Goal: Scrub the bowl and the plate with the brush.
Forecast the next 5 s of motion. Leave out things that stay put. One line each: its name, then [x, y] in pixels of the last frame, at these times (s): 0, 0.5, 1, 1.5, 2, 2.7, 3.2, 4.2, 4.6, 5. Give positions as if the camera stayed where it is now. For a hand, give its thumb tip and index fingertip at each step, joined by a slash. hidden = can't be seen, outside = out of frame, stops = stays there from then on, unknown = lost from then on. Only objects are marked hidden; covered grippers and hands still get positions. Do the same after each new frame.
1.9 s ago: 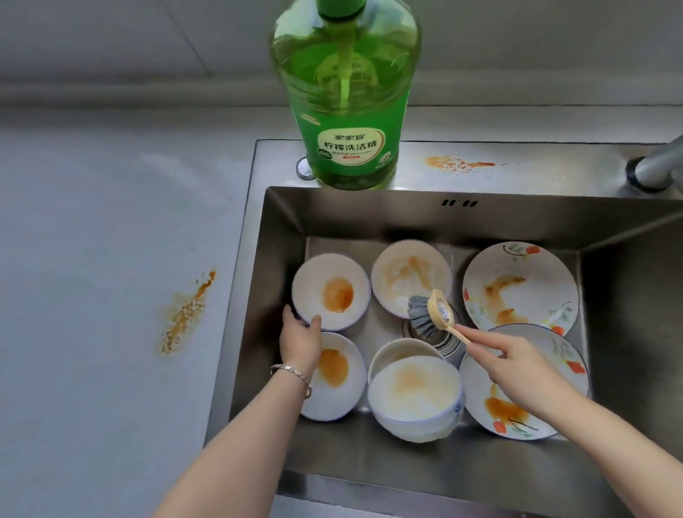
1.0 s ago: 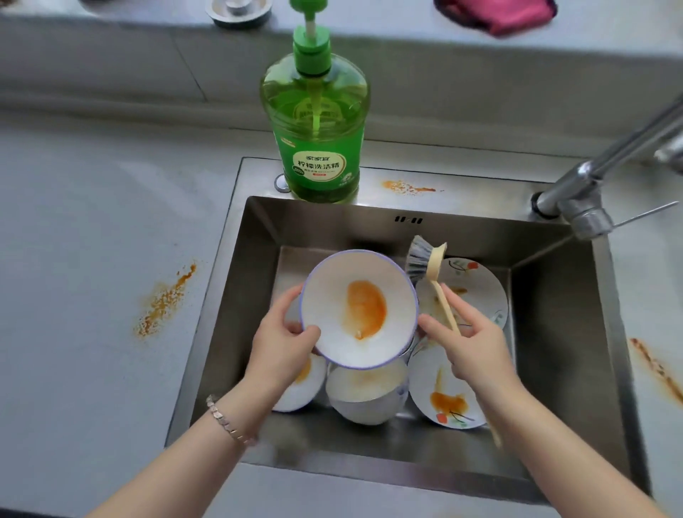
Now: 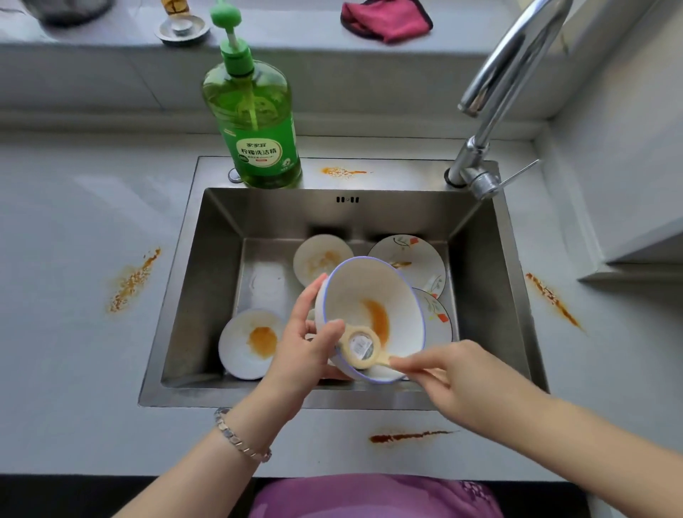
dish brush with beige handle: [365, 349] [378, 310] [359, 304] [347, 331] [339, 344] [355, 361] [393, 293] [419, 249] [323, 337] [328, 354]
white bowl with blue rim: [370, 317] [358, 314] [371, 321] [359, 318] [342, 318] [349, 335] [330, 332] [326, 270] [336, 318] [337, 331]
left hand: [350, 328]/[339, 277] [332, 322]/[324, 277] [339, 323]/[338, 274] [325, 322]/[331, 276] [309, 312]/[319, 264] [316, 320]/[333, 287] [296, 317]/[309, 290] [296, 287]/[271, 243] [299, 306]/[310, 265] [303, 314]/[318, 277]
right hand: [401, 362]/[377, 352] [412, 329]/[392, 322] [399, 326]/[378, 318] [383, 348]/[363, 341] [378, 354]/[359, 360] [384, 364]/[363, 363] [427, 324]/[410, 300] [422, 287]/[418, 264] [363, 358]/[337, 351] [365, 365]/[342, 364]

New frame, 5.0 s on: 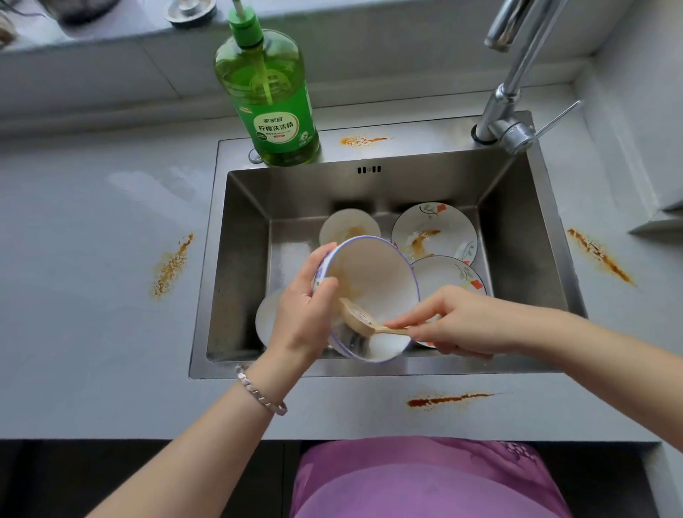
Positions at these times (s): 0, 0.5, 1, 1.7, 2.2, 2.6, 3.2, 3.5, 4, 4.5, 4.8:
dish brush with beige handle: [360, 319] [403, 307] [391, 329] [384, 287] [387, 270] [364, 290] [441, 235] [444, 224] [459, 228] [429, 254] [423, 251]
white bowl with blue rim: [367, 297] [362, 304] [368, 303] [382, 317] [384, 312] [382, 319] [369, 297] [402, 280] [403, 272] [378, 292] [377, 292]
left hand: [333, 282]/[344, 245] [334, 281]/[351, 246] [333, 274]/[348, 250] [338, 290]/[361, 281] [337, 292]/[362, 295] [335, 292]/[363, 285] [323, 287]/[344, 250] [359, 282]/[373, 244] [400, 313]/[390, 313] [375, 315]/[380, 290] [373, 320]/[377, 295]
right hand: [398, 328]/[375, 328] [437, 307]/[411, 307] [422, 336]/[393, 331] [444, 318]/[395, 297] [453, 306]/[412, 282] [413, 299]/[372, 284] [448, 282]/[450, 248] [447, 274]/[434, 276] [460, 241]/[449, 234] [457, 285]/[434, 259] [451, 276]/[429, 253]

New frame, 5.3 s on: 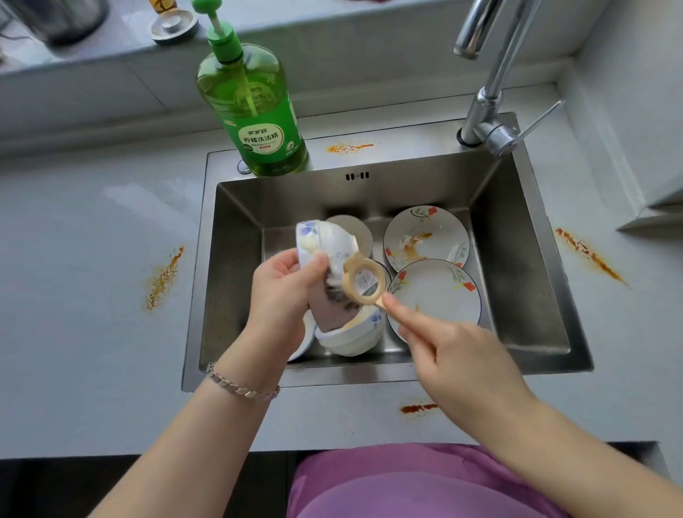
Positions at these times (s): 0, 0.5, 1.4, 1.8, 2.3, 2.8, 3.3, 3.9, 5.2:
dish brush with beige handle: [365, 283] [365, 245] [389, 235] [399, 244] [398, 220] [371, 238] [347, 254] [367, 248] [374, 272]
white bowl with blue rim: [330, 272] [341, 283] [330, 278] [332, 257] [341, 262] [308, 219] [310, 230] [311, 240] [326, 278]
left hand: [326, 257]/[333, 252] [346, 302]/[348, 271] [326, 292]/[325, 263] [317, 269]/[319, 237] [326, 271]/[328, 244] [316, 224]/[303, 218] [312, 225]/[306, 224] [313, 236]/[303, 233] [326, 277]/[315, 269]
right hand: [399, 322]/[373, 282] [400, 273]/[375, 240] [424, 264]/[400, 243] [428, 263]/[409, 244] [428, 247]/[412, 229] [381, 280]/[366, 253] [369, 307]/[356, 266] [385, 296]/[367, 264] [397, 305]/[379, 277]

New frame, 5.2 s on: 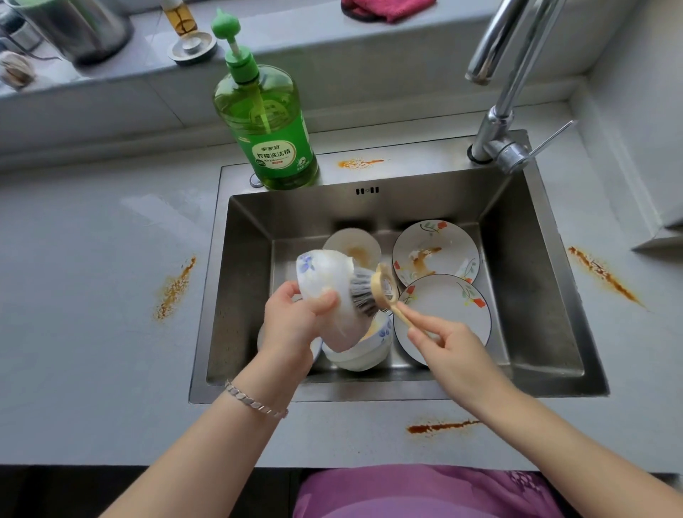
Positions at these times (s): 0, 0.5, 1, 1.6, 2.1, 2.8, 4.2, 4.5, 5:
dish brush with beige handle: [383, 289] [391, 273] [393, 284] [429, 271] [423, 249] [372, 292] [465, 236] [446, 284] [417, 320]
white bowl with blue rim: [335, 297] [342, 305] [340, 304] [351, 240] [356, 246] [344, 253] stops
white bowl with pale blue rim: [315, 347] [315, 347] [315, 347] [315, 347] [315, 347] [289, 338] [429, 315] [427, 312] [397, 307]
left hand: [335, 294]/[324, 285] [334, 294]/[329, 281] [332, 296]/[326, 283] [348, 257]/[345, 249] [350, 263]/[351, 257] [287, 313]/[297, 304] [388, 325]/[382, 280] [390, 317]/[367, 281] [365, 311]/[345, 272]
right hand: [406, 324]/[388, 295] [413, 309]/[401, 280] [409, 314]/[394, 291] [446, 295]/[430, 277] [439, 269]/[426, 251] [387, 318]/[370, 300] [474, 287]/[465, 252] [497, 301]/[463, 289] [454, 327]/[427, 321]

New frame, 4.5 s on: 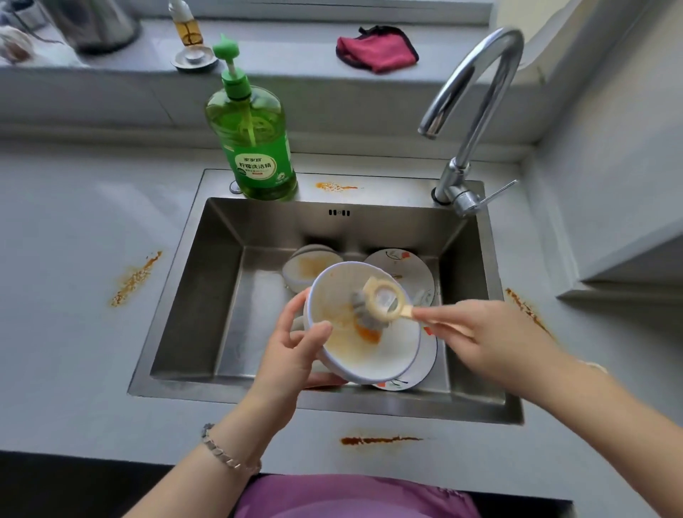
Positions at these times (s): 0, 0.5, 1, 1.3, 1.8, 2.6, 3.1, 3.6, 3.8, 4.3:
dish brush with beige handle: [385, 301] [358, 332] [356, 306] [354, 311] [335, 337] [356, 296] [347, 302] [360, 305] [356, 353] [346, 334]
white bowl with pale blue rim: [363, 323] [338, 315] [355, 329] [348, 332] [344, 327] [330, 325] [348, 346] [332, 341] [314, 332] [325, 319]
left hand: [333, 326]/[317, 290] [312, 318]/[300, 280] [328, 319]/[318, 288] [325, 325]/[312, 291] [316, 322]/[309, 287] [290, 319]/[299, 296] [305, 331]/[317, 317] [295, 330]/[303, 299] [292, 319]/[291, 284] [297, 320]/[295, 279]
right hand: [425, 321]/[398, 307] [389, 342]/[368, 334] [389, 325]/[367, 315] [384, 331]/[364, 320] [368, 361]/[347, 351] [399, 310]/[359, 287] [409, 331]/[370, 312] [401, 321]/[362, 302] [384, 364]/[360, 355] [384, 343]/[351, 330]

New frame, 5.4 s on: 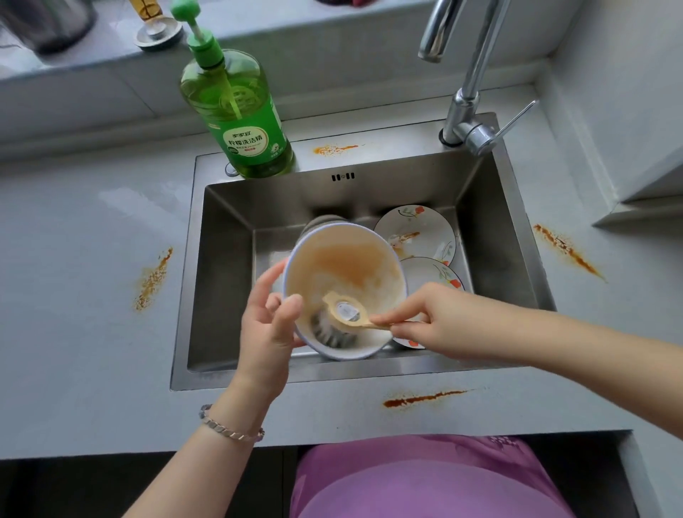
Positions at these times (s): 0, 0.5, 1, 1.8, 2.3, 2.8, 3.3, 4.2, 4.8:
dish brush with beige handle: [348, 312] [313, 271] [332, 305] [410, 244] [430, 249] [412, 254] [374, 262] [400, 237] [391, 233]
white bowl with pale blue rim: [344, 289] [333, 255] [333, 272] [373, 298] [378, 285] [367, 298] [349, 299] [338, 279] [327, 275]
left hand: [299, 297]/[291, 259] [287, 272]/[275, 233] [290, 272]/[281, 244] [324, 305]/[332, 279] [404, 328]/[392, 331] [365, 318]/[366, 299] [347, 317]/[351, 291] [337, 300]/[330, 274] [314, 300]/[314, 270]
right hand: [382, 321]/[354, 316] [351, 295]/[324, 286] [378, 316]/[349, 312] [413, 296]/[400, 276] [409, 275]/[422, 253] [438, 280]/[418, 260] [414, 285]/[388, 268] [428, 265]/[405, 244] [424, 248]/[402, 235]

